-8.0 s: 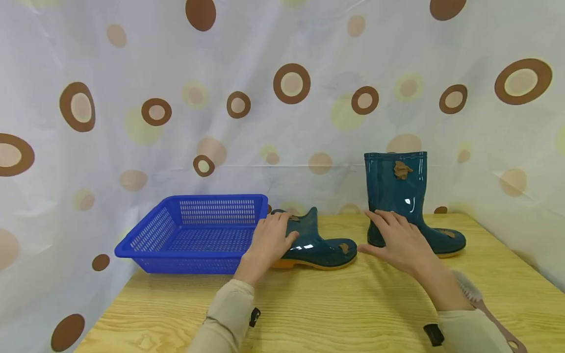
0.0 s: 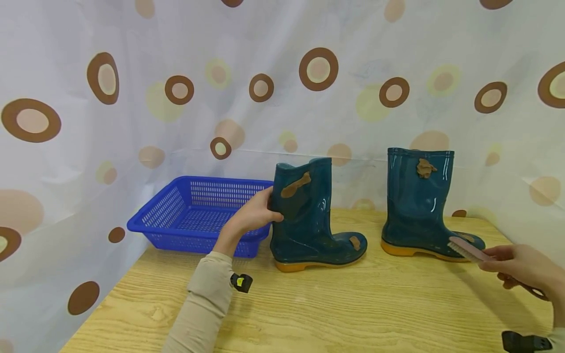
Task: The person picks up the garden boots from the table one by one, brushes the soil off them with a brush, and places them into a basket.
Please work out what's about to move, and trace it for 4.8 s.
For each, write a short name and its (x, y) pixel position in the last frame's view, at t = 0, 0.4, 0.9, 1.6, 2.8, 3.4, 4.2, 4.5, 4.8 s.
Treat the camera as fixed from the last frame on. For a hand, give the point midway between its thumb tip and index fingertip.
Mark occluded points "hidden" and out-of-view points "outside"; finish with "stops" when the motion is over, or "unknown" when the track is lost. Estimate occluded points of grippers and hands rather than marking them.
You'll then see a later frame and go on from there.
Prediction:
pink scrub brush: hidden (480, 249) (470, 225) (449, 212) (413, 196) (392, 201) (362, 205) (353, 212) (351, 214)
elongated strip of brown soil: (296, 184) (296, 184) (296, 185) (294, 192) (296, 195) (297, 202) (297, 206) stops
left hand: (292, 203) (292, 203) (292, 207) (293, 209) (295, 212) (294, 216) (294, 218) stops

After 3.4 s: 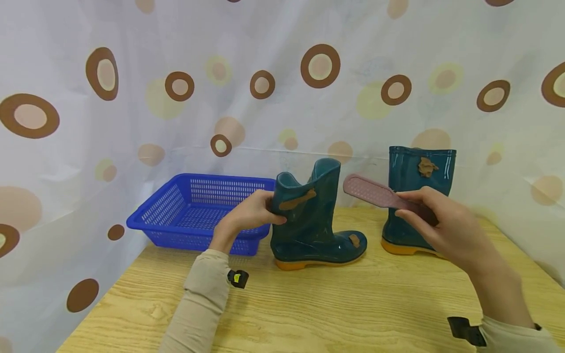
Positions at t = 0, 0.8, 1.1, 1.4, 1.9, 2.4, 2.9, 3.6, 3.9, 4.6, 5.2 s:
pink scrub brush: (394, 200) (363, 203) (354, 210) (353, 213) (354, 217) (358, 222) (353, 212) (344, 220) (347, 224) (345, 216) (344, 224)
elongated strip of brown soil: (298, 200) (297, 205) (295, 207) (294, 208) (301, 204) (307, 203) (299, 207) (318, 201) (316, 203) (322, 199) (318, 204)
left hand: (295, 214) (295, 217) (295, 218) (296, 219) (300, 222) (301, 221) (301, 222) (304, 223) stops
right hand: (398, 206) (374, 211) (366, 216) (363, 218) (364, 221) (367, 226) (367, 219) (357, 223) (357, 225) (359, 222) (355, 225)

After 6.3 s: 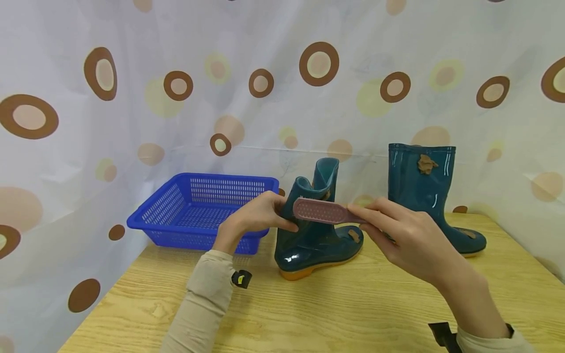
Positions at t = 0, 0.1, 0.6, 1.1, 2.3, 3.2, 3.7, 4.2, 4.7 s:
pink scrub brush: (344, 214) (344, 215) (342, 224) (345, 229) (349, 221) (356, 229) (360, 214) (359, 216) (368, 222)
elongated strip of brown soil: (323, 197) (322, 198) (318, 204) (314, 208) (317, 203) (315, 206) (306, 219) (307, 217) (319, 206)
right hand: (358, 221) (356, 221) (353, 226) (356, 231) (359, 223) (364, 231) (372, 219) (369, 220) (377, 225)

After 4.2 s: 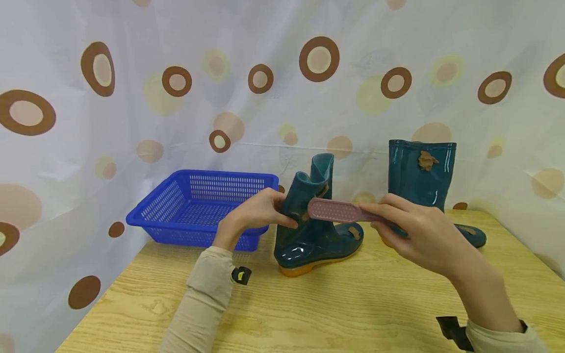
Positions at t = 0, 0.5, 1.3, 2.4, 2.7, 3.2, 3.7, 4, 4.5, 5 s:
pink scrub brush: (359, 213) (368, 219) (365, 208) (369, 221) (371, 205) (373, 204) (374, 211) (382, 205) (374, 205) (374, 218)
elongated strip of brown soil: (307, 214) (319, 204) (317, 216) (322, 203) (323, 214) (321, 210) (321, 208) (321, 208) (317, 213) (314, 220)
right hand: (369, 217) (377, 222) (377, 213) (377, 222) (383, 211) (383, 210) (383, 214) (390, 211) (384, 211) (384, 222)

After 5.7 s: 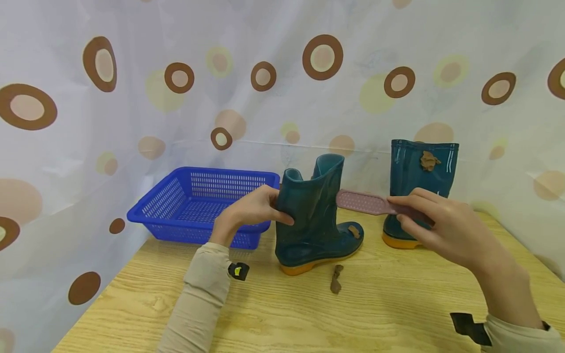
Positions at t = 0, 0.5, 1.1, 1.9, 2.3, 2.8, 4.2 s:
pink scrub brush: (387, 206) (389, 206) (387, 211) (385, 219) (383, 224) (380, 227) (384, 231)
left hand: (300, 216) (299, 215) (298, 214) (299, 213) (299, 215) (299, 213) (297, 200)
right hand: (396, 212) (396, 213) (393, 216) (391, 221) (387, 224) (383, 227) (387, 232)

